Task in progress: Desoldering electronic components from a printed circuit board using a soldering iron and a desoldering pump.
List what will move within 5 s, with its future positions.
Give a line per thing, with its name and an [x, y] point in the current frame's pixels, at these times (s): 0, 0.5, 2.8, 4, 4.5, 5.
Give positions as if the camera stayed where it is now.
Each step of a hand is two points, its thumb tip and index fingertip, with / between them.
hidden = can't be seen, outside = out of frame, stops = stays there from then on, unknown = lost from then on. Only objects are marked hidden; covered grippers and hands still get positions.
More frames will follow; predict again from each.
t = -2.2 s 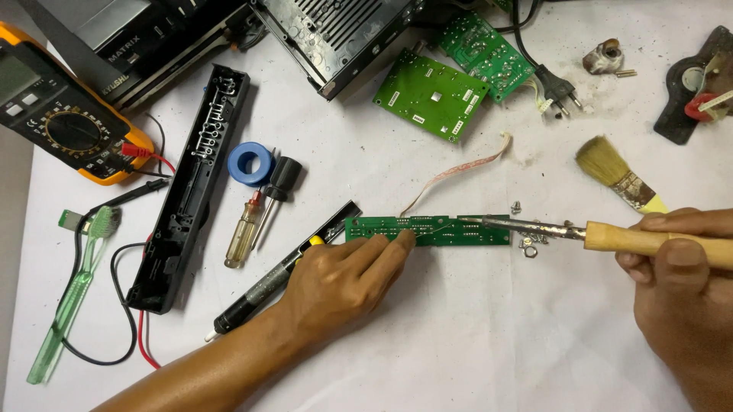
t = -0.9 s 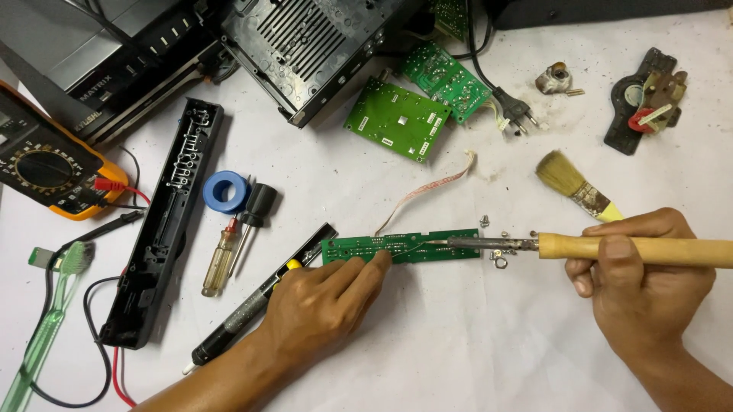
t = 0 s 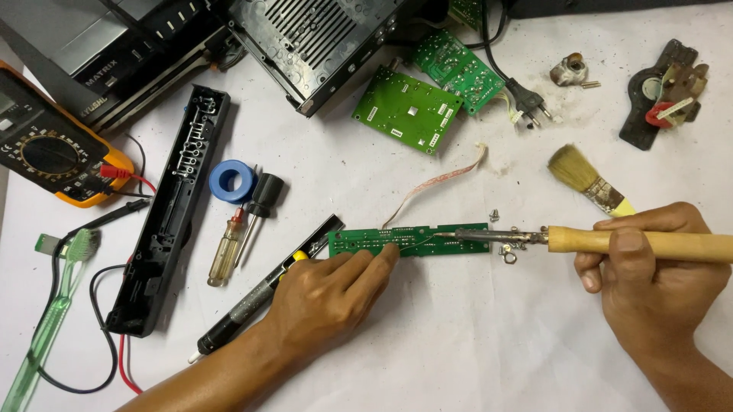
thin solder wire: [417, 244] [418, 244] [430, 297] [391, 277] stops
left hand: [381, 259]/[390, 251] [381, 256]/[390, 249] [393, 287]/[405, 295] [347, 312]/[359, 295] [349, 310]/[358, 301] [353, 306]/[358, 300]

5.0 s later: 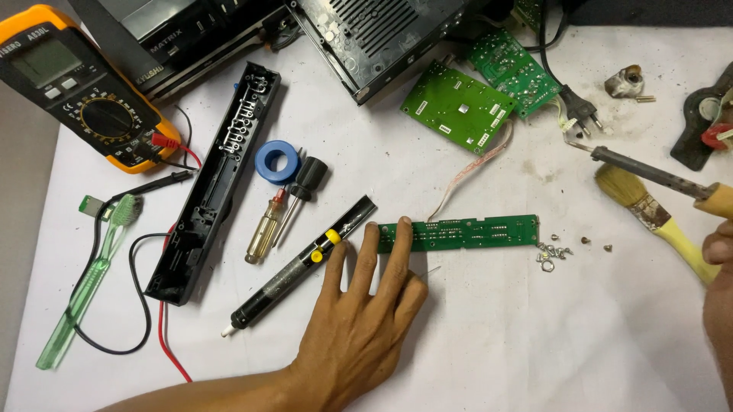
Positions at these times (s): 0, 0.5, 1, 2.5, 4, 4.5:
soldering iron with wooden handle: hidden [683, 198] [669, 212] [708, 170] [545, 267] [545, 269]
thin solder wire: [433, 271] [442, 278] [450, 285] [415, 244] [406, 245] [406, 247]
left hand: [392, 298]/[397, 293] [401, 300]/[405, 291] [405, 299]/[420, 294] [357, 267]/[385, 249] [369, 270]/[372, 271] [368, 272]/[371, 269]

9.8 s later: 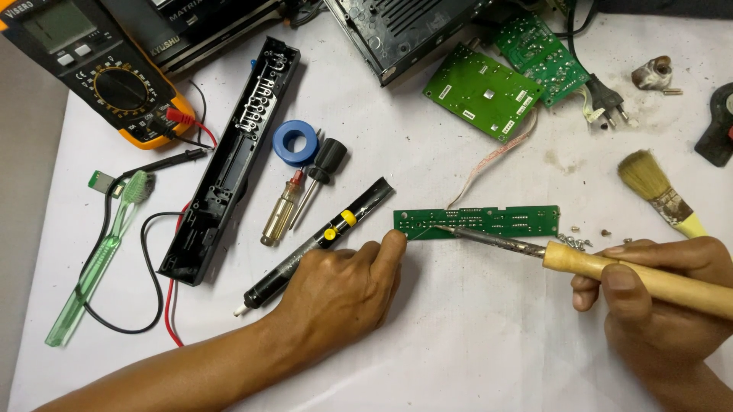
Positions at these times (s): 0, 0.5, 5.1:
soldering iron with wooden handle: [559, 256] [593, 248] [688, 191]
left hand: [387, 258]/[385, 255] [387, 258]/[385, 254] [363, 244]/[379, 251]
right hand: [613, 257]/[615, 261] [671, 254]/[659, 259] outside/[705, 200]

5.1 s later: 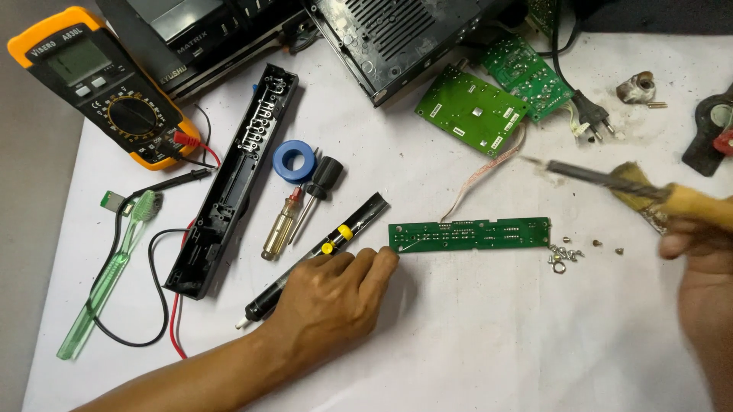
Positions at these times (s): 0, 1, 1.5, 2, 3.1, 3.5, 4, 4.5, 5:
soldering iron with wooden handle: [680, 201] [554, 252] [552, 251] [551, 253] [559, 257] [557, 257] [603, 241] [615, 239] [557, 260]
left hand: [363, 258]/[379, 264] [383, 253]/[378, 267] [379, 252]/[378, 266] stops
right hand: [731, 222]/[698, 210] [603, 248]/[611, 253] [597, 248]/[607, 252] [597, 251]/[606, 255] [610, 264]/[614, 258] [608, 264]/[614, 258] [673, 254]/[623, 271] [695, 250]/[640, 263] [605, 266]/[612, 261]

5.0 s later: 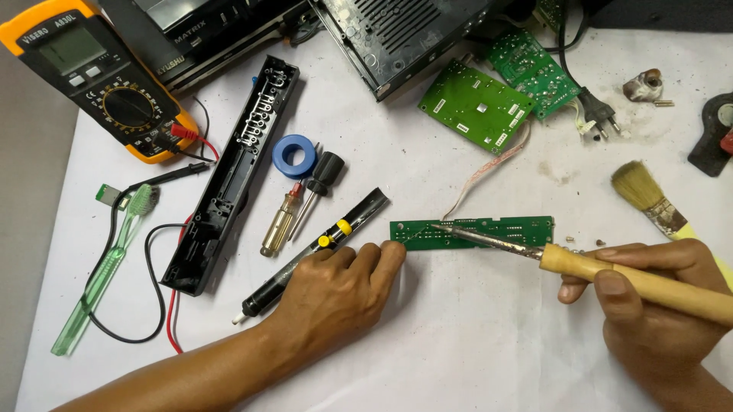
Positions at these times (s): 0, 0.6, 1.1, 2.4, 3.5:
soldering iron with wooden handle: [557, 259] [549, 260] [548, 260] [550, 260] [623, 247]
thin solder wire: [416, 235] [415, 235] [415, 236] [409, 231] [430, 258]
left hand: [375, 251]/[378, 262] [372, 251]/[377, 263] [375, 251]/[378, 261] [373, 246]/[375, 257] [388, 265]/[396, 270]
right hand: [605, 265]/[612, 261] [594, 270]/[609, 261] [594, 271]/[607, 261] [594, 272]/[610, 262] [708, 260]/[645, 298]

